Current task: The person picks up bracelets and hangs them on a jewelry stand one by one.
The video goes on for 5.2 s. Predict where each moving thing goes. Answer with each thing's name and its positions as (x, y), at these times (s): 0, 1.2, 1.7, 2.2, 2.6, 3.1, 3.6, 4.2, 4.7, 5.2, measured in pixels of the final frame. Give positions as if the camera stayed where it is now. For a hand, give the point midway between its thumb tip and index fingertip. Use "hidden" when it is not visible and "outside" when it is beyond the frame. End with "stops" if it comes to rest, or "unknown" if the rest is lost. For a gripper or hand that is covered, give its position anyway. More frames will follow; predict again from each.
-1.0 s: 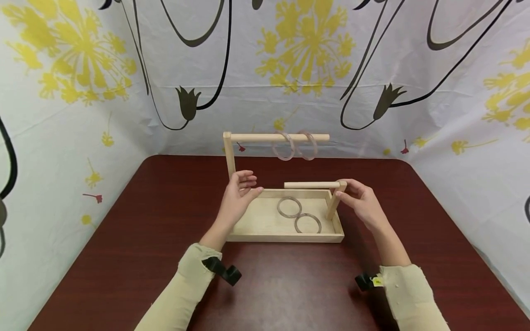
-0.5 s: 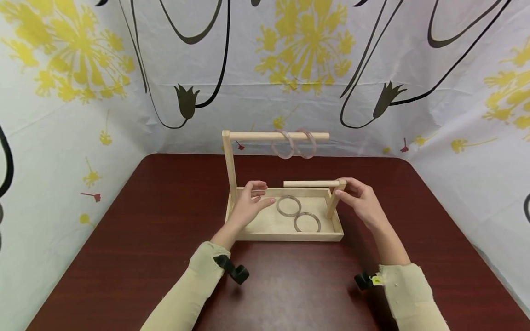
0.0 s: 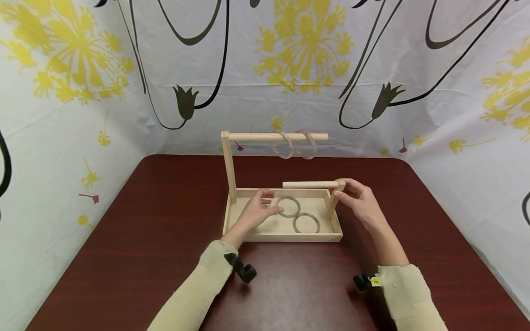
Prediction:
translucent gray bangle: (288, 207) (288, 206) (286, 208) (274, 205) (270, 192) (280, 188) (296, 189) (311, 191) (314, 193) (317, 190)
left hand: (283, 200) (290, 206) (289, 205) (276, 198) (269, 192) (278, 190) (291, 191) (308, 194) stops

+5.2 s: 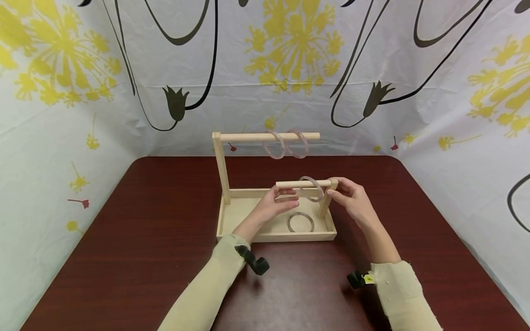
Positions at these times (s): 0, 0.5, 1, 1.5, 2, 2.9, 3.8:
translucent gray bangle: (301, 223) (301, 223) (301, 223) (301, 223) (299, 223) (275, 207) (267, 184)
left hand: (300, 195) (299, 203) (303, 213) (303, 221) (302, 222) (276, 207) (266, 186)

